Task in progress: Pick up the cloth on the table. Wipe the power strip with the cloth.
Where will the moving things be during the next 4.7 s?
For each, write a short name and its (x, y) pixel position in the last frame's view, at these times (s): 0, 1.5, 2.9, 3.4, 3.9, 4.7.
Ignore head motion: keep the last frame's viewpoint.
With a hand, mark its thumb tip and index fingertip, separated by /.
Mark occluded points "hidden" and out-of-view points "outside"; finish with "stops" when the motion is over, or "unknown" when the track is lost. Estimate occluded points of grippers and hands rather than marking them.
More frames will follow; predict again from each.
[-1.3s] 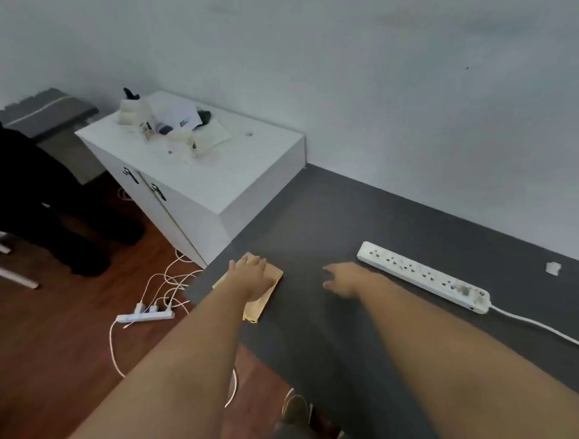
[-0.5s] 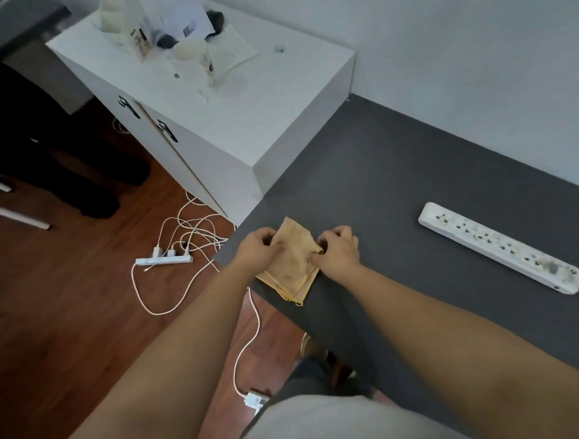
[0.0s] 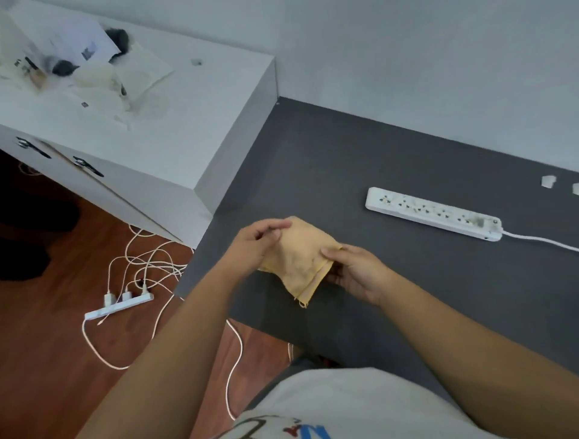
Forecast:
yellow cloth: (299, 257) (433, 209) (412, 213) (396, 210) (380, 201) (420, 207)
left hand: (281, 231)/(291, 223) (379, 220)/(375, 213) (366, 208)/(376, 182) (366, 209)/(376, 182) (368, 210)/(372, 171) (371, 208)/(380, 183)
right hand: (320, 252)/(316, 248) (421, 182)/(430, 187) (413, 194)/(412, 191) (395, 198)/(395, 192) (379, 193)/(376, 189) (418, 189)/(416, 186)

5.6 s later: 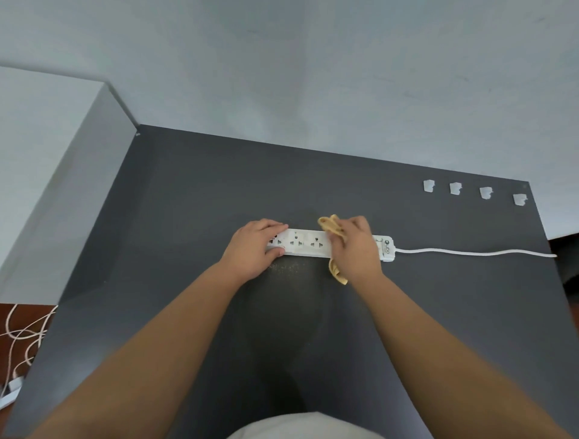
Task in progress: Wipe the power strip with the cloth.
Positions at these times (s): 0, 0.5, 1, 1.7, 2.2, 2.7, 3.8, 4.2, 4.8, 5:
yellow cloth: (333, 239) (341, 235) (308, 263) (295, 256) (311, 237) (362, 251) (361, 248) (346, 248) (366, 265) (364, 270)
left hand: (283, 247)/(286, 223) (282, 246)/(285, 222) (282, 246)/(285, 222) (275, 247)/(284, 221) (273, 250)/(281, 212) (311, 246)/(316, 217) (320, 249)/(327, 223) stops
right hand: (331, 231)/(332, 219) (345, 240)/(345, 223) (315, 268)/(310, 255) (297, 261)/(293, 246) (309, 237)/(309, 223) (366, 238)/(364, 226) (360, 250)/(359, 235) (348, 252)/(345, 237) (366, 258)/(369, 244) (362, 267)/(364, 252)

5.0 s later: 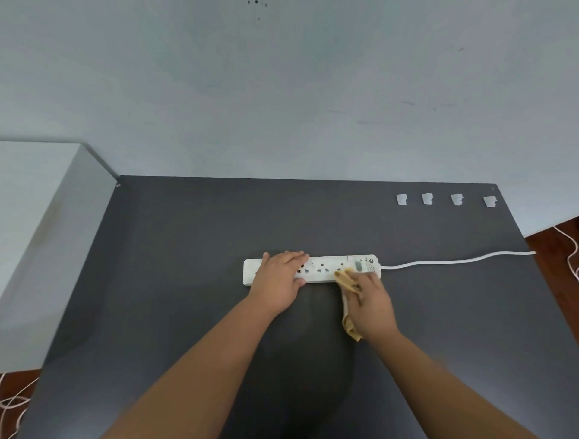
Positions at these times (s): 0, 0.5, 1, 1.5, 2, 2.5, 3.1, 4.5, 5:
yellow cloth: (348, 291) (368, 258) (385, 270) (375, 275) (365, 272) (337, 263) (373, 269) (396, 303) (400, 307)
white power strip with cable: (312, 270) (319, 270) (323, 270) (322, 270) (320, 269) (315, 271) (320, 272) (321, 275) (329, 277)
left hand: (303, 276)/(307, 249) (325, 276)/(328, 246) (324, 274)/(326, 247) (323, 275)/(326, 248) (323, 274)/(327, 248) (323, 275)/(327, 249) (322, 275)/(327, 249) (368, 280)/(371, 254) (385, 281)/(381, 251)
right hand: (345, 288)/(346, 273) (368, 257)/(364, 244) (383, 259)/(382, 250) (376, 272)/(373, 256) (366, 271)/(362, 259) (346, 271)/(336, 258) (380, 265)/(376, 254) (394, 277)/(390, 277) (404, 281)/(399, 275)

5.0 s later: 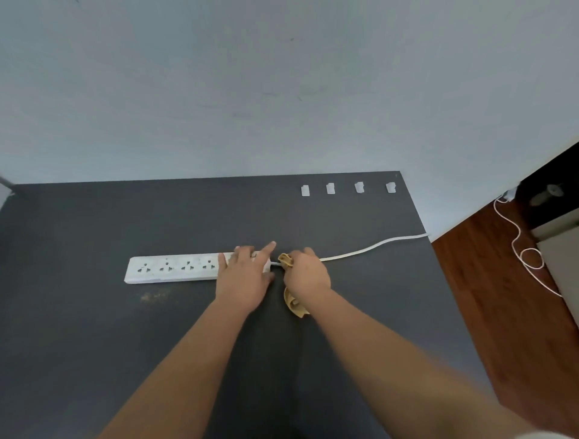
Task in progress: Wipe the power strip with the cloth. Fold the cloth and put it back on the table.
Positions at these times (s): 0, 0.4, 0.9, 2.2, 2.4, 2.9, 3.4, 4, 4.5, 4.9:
yellow cloth: (290, 294) (377, 271) (384, 272) (304, 284) (300, 285) (275, 290) (298, 263) (192, 288) (39, 356) outside
white power strip with cable: (197, 267) (197, 267) (198, 267) (197, 270) (195, 269) (193, 269) (187, 273) stops
left hand: (271, 269)/(269, 240) (270, 269)/(272, 253) (267, 272)/(270, 256) (270, 269)/(265, 244) (267, 271)/(255, 244) (260, 269)/(254, 240) (275, 254)/(291, 260) (172, 334)/(167, 284) outside/(8, 351) outside
right hand: (293, 268)/(292, 263) (379, 253)/(381, 252) (387, 248)/(389, 250) (309, 261)/(310, 256) (297, 263)/(298, 258) (271, 260)/(274, 263) (312, 242)/(295, 238) (207, 284)/(197, 274) outside/(9, 318) outside

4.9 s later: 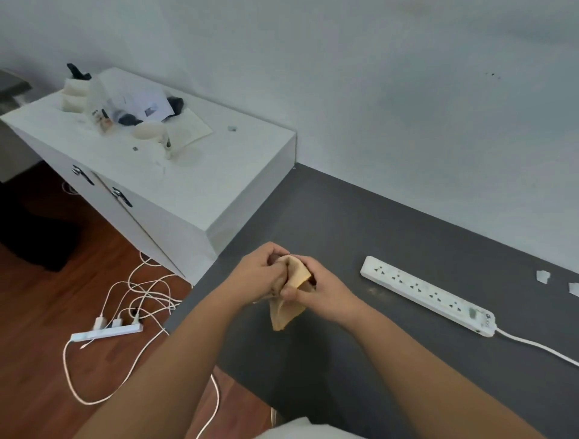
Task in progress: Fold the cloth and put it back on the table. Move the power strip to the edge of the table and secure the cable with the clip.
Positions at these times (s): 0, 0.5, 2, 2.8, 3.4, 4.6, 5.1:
yellow cloth: (289, 291) (278, 292) (262, 287) (262, 287) hidden hidden hidden
white power strip with cable: (427, 296) (427, 296) (427, 296) (428, 294) (449, 231) (442, 217) (446, 218)
left hand: (284, 262)/(292, 257) (261, 241)/(253, 229) (343, 294)/(350, 267) (381, 280)/(392, 259) (401, 221)/(408, 204) (461, 240)/(468, 229) (494, 264)/(495, 240)
right hand: (282, 293)/(284, 263) (299, 274)/(297, 263) (439, 325)/(456, 305) (552, 349)/(547, 348) (560, 280)/(552, 277) (538, 264)/(532, 263) (567, 293)/(566, 291)

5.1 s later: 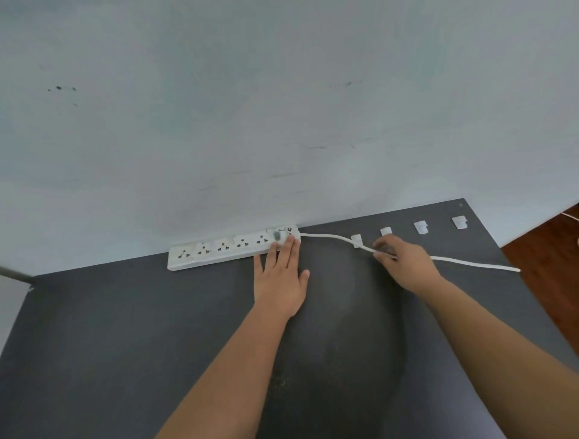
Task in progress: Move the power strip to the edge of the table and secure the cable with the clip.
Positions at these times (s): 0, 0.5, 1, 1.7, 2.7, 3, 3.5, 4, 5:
white power strip with cable: (234, 248) (234, 248) (236, 249) (235, 249) (236, 252) (239, 253) (243, 252) (246, 251) (263, 250)
left hand: (305, 267)/(294, 237) (360, 232)/(354, 225) (354, 233)/(354, 235) (350, 242)/(354, 231) (385, 225)/(386, 226) (374, 241)/(382, 225) (424, 221)/(419, 223) (414, 221)/(416, 219) (467, 212)/(453, 212)
right hand: (376, 253)/(376, 250) (386, 258)/(383, 257) (390, 252)/(385, 254) (390, 240)/(391, 231) (406, 227)/(404, 229) (422, 231)/(426, 222) (450, 235)/(445, 234) (449, 236)/(439, 230) (490, 233)/(484, 227)

